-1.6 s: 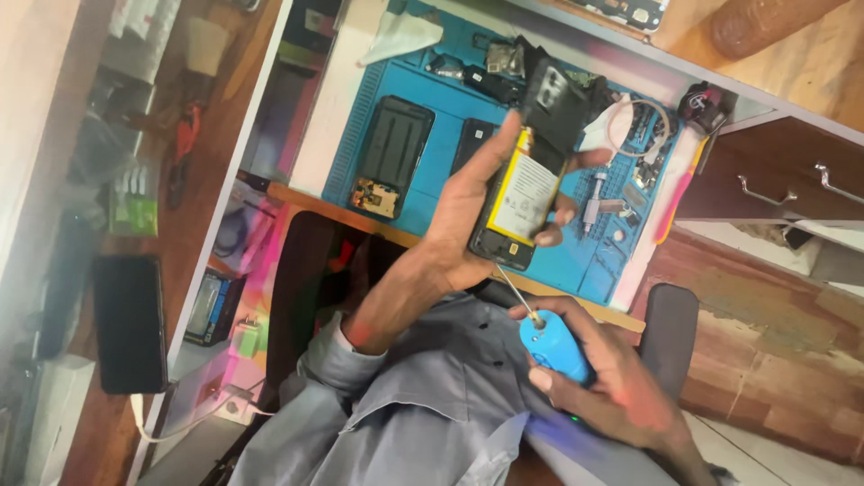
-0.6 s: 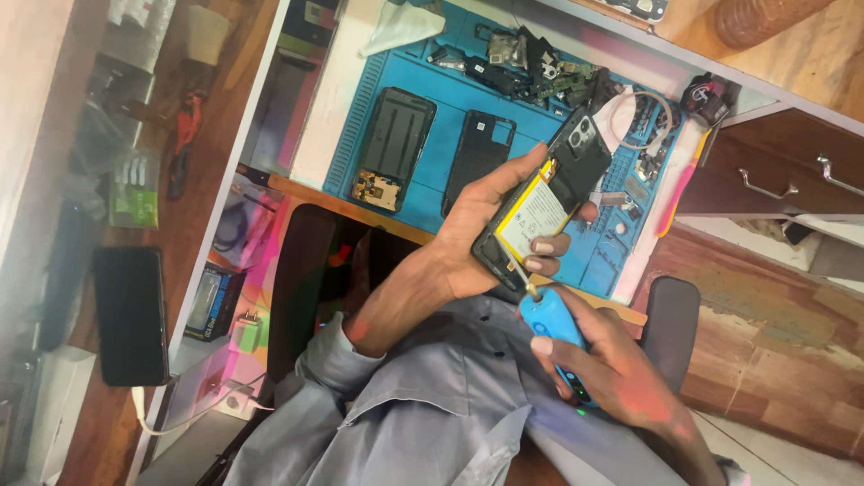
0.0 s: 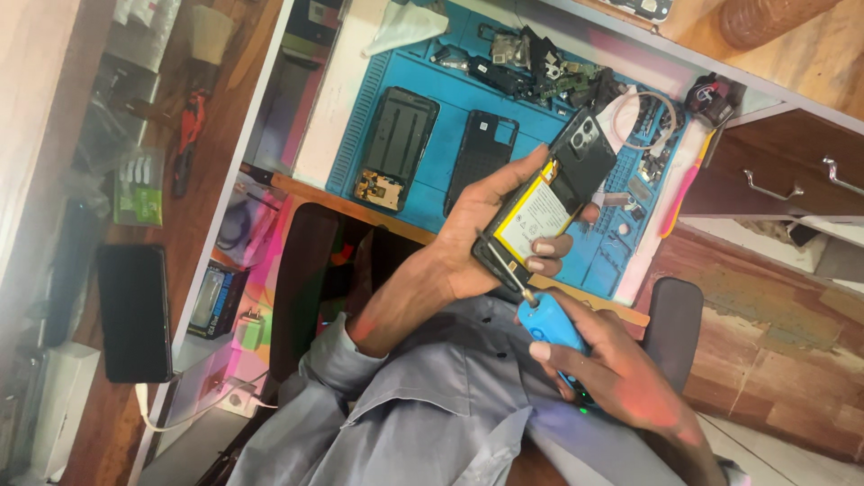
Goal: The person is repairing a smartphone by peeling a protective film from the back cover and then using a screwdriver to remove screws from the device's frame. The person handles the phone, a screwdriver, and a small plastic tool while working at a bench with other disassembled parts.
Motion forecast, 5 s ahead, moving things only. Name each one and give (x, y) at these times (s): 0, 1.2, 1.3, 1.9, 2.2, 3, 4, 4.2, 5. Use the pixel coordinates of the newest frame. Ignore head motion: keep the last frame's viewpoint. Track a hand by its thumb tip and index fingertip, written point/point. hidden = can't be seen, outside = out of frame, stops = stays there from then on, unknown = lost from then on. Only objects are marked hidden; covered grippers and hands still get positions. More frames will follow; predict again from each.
opened smartphone with yellow-edged battery: (545, 201) (452, 129) (444, 126) (447, 136) (449, 136) (461, 144) (480, 145) (476, 141) (525, 188)
blue electric rotary tool: (555, 340) (553, 340) (552, 338) (565, 337) (565, 337) (574, 340) (580, 347) (593, 348) (587, 307)
left hand: (531, 148)/(592, 176) (486, 140)/(502, 67) (472, 134)/(507, 95) (464, 131)/(500, 124) (463, 132)/(496, 117) (456, 141)/(478, 74) (480, 132)/(553, 131) (483, 137)/(564, 116) (528, 186)/(594, 155)
right hand: (537, 348)/(520, 312) (531, 352)/(508, 300) (533, 347)/(511, 301) (545, 335)/(527, 304) (545, 333)/(529, 303) (555, 335)/(540, 298) (562, 347)/(542, 311) (571, 349)/(551, 305) (567, 306)/(564, 264)

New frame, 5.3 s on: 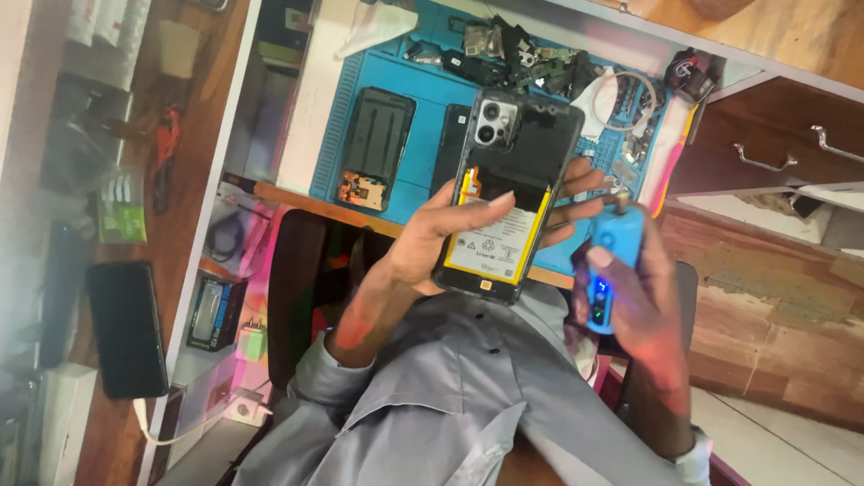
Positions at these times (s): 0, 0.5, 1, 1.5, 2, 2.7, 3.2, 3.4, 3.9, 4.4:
opened smartphone with yellow-edged battery: (508, 193) (522, 174) (527, 174) (537, 153) stops
blue electric rotary tool: (612, 263) (623, 271) (597, 266) (572, 289) (543, 283) (528, 296) (527, 305) (529, 307) (553, 291) (544, 307)
left hand: (508, 203)/(565, 155) (539, 170)/(514, 133) (545, 188)/(524, 127) (570, 175)/(592, 172) (548, 175)/(573, 162) (538, 195)/(549, 167) (537, 182)/(556, 185) (534, 183)/(552, 182) (553, 168)/(575, 185) (550, 186)/(570, 189)
right hand: (600, 252)/(600, 207) (627, 241)/(609, 220) (603, 225)/(594, 194) (592, 223)/(560, 225) (557, 226)/(539, 226) (547, 227)/(523, 218) (545, 235)/(520, 237) (547, 238)/(523, 243) (585, 224)/(549, 200) (560, 227)/(530, 234)

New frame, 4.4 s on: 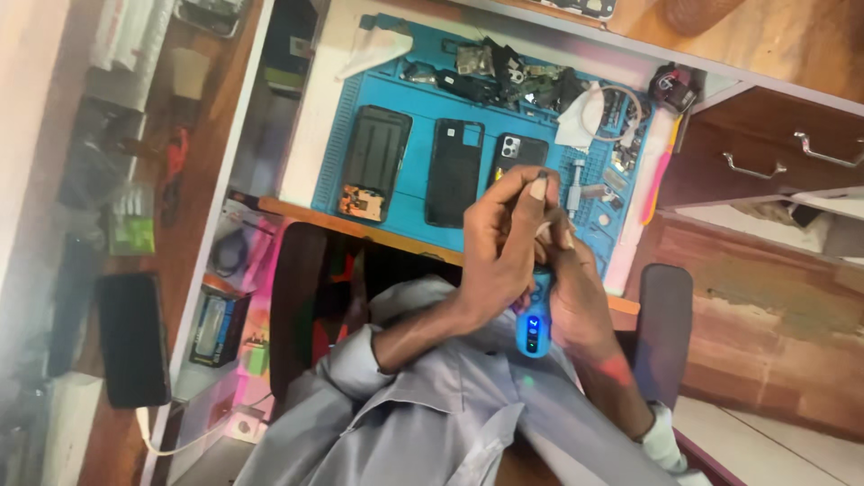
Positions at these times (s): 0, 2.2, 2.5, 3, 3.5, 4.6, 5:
blue electric rotary tool: (536, 308) outside (816, 20) stops
small silver screwdriver: (575, 186) (575, 186) (575, 186) (576, 185) (552, 149) (525, 140) (522, 148)
left hand: (539, 193)/(559, 196) (793, 192)/(852, 115) (617, 160)/(677, 128) (459, 194)/(471, 184) (489, 223)/(486, 201) (467, 189)/(466, 180) (467, 187)/(466, 176)
right hand: (553, 234)/(524, 241) outside (752, 137)/(752, 133) (570, 194)/(584, 192) (544, 160)/(587, 125) (537, 155)/(540, 120) (534, 160)/(529, 125)

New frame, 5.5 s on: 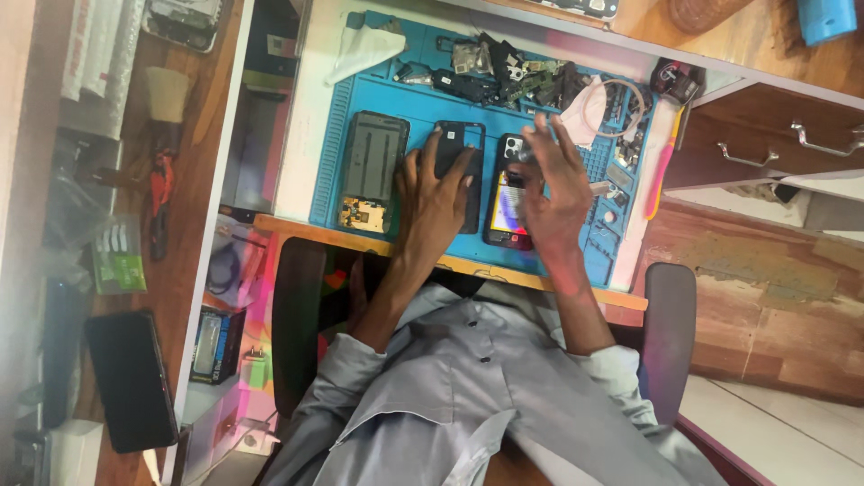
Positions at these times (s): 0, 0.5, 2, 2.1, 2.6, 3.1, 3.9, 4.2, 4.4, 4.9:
small silver screwdriver: (527, 154) (527, 155) (535, 163) (538, 161) (545, 162) (573, 150) (562, 135) (554, 136) stops
left hand: (467, 180)/(471, 149) (470, 181)/(473, 160) (467, 185)/(452, 183) (465, 183)/(453, 181) (491, 181)/(485, 175) (513, 178)/(510, 172) (510, 186)/(506, 170) stops
right hand: (541, 167)/(528, 129) (545, 179)/(533, 132) (531, 167)/(541, 142) (550, 178)/(542, 141) (550, 174)/(563, 136) (566, 157)/(617, 116) (566, 138)/(586, 97) (568, 143)/(565, 108) (568, 145)/(563, 112) (565, 145)/(560, 116)

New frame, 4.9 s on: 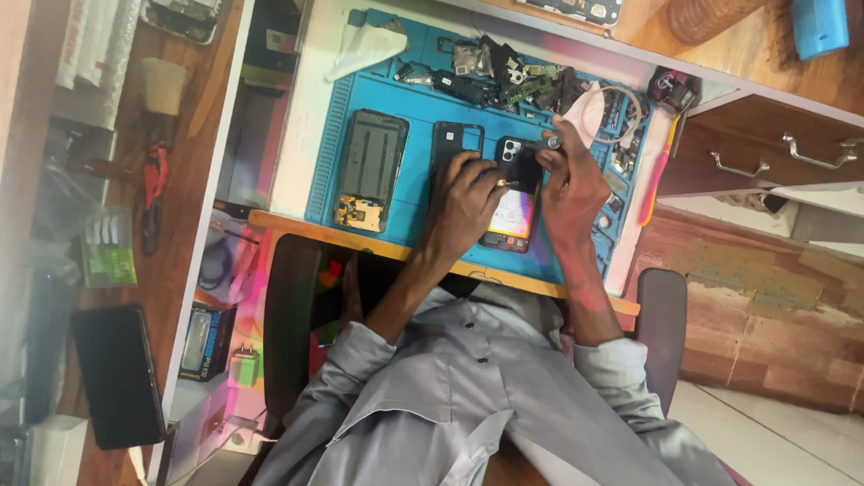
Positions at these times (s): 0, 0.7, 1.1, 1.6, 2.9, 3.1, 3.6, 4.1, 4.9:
small silver screwdriver: (552, 143) (556, 140) (566, 137) (585, 137) (564, 141) (561, 140) (571, 137) (598, 136) (568, 138)
left hand: (508, 188)/(503, 171) (509, 186)/(503, 171) (508, 181)/(505, 168) (521, 167)/(521, 152) stops
right hand: (563, 150)/(559, 120) (568, 149)/(568, 110) (566, 137)/(601, 100) (581, 141)/(623, 99) (557, 142)/(575, 115) (577, 157)/(571, 118) (560, 139)/(589, 107) (583, 131)/(642, 100) (582, 151)/(584, 109)

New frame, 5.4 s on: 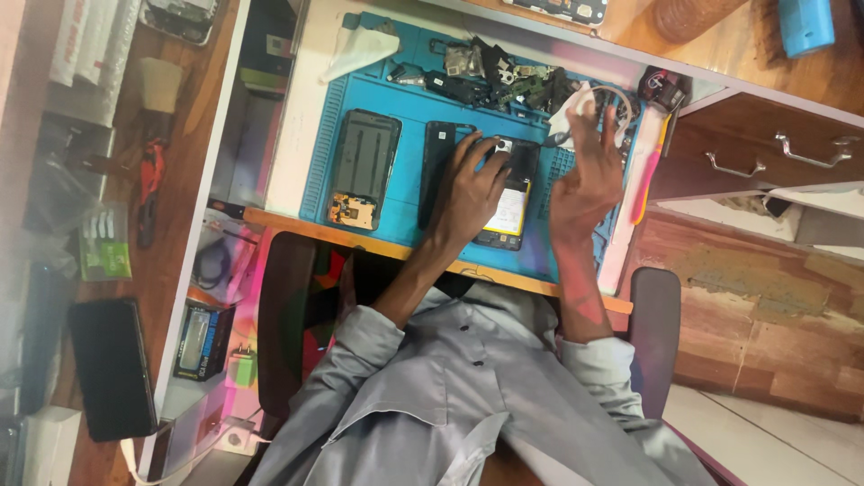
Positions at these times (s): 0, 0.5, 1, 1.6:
small silver screwdriver: (560, 138) (565, 134) (565, 133) (590, 129)
right hand: (575, 160)/(575, 111) (569, 141)/(580, 107) (588, 153)/(590, 102) (578, 131)/(633, 97)

